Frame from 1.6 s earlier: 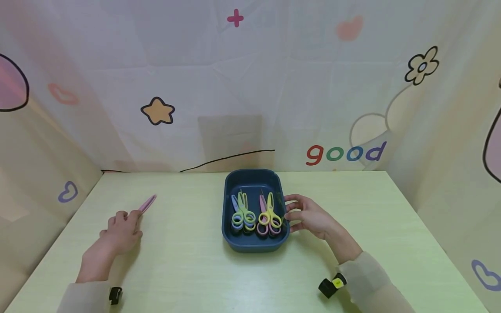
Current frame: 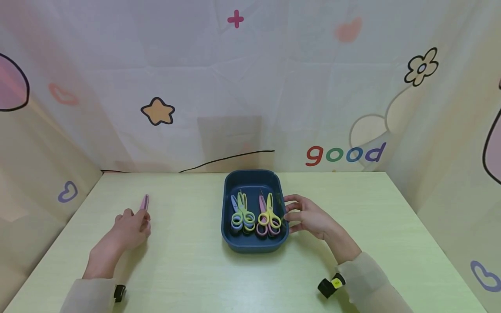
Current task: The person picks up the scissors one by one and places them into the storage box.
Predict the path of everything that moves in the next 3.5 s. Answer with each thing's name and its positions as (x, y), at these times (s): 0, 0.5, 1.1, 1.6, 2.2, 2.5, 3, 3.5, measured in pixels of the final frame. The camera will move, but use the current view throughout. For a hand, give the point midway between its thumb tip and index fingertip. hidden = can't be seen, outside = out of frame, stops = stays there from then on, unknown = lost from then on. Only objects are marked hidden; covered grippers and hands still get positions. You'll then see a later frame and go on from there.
pink scissors: (143, 211) (150, 201) (170, 195) (195, 194) (224, 193) (233, 192) (243, 198) hidden
left hand: (159, 217) (170, 210) (188, 205) (211, 204) (237, 206) (247, 204) (255, 207) unknown

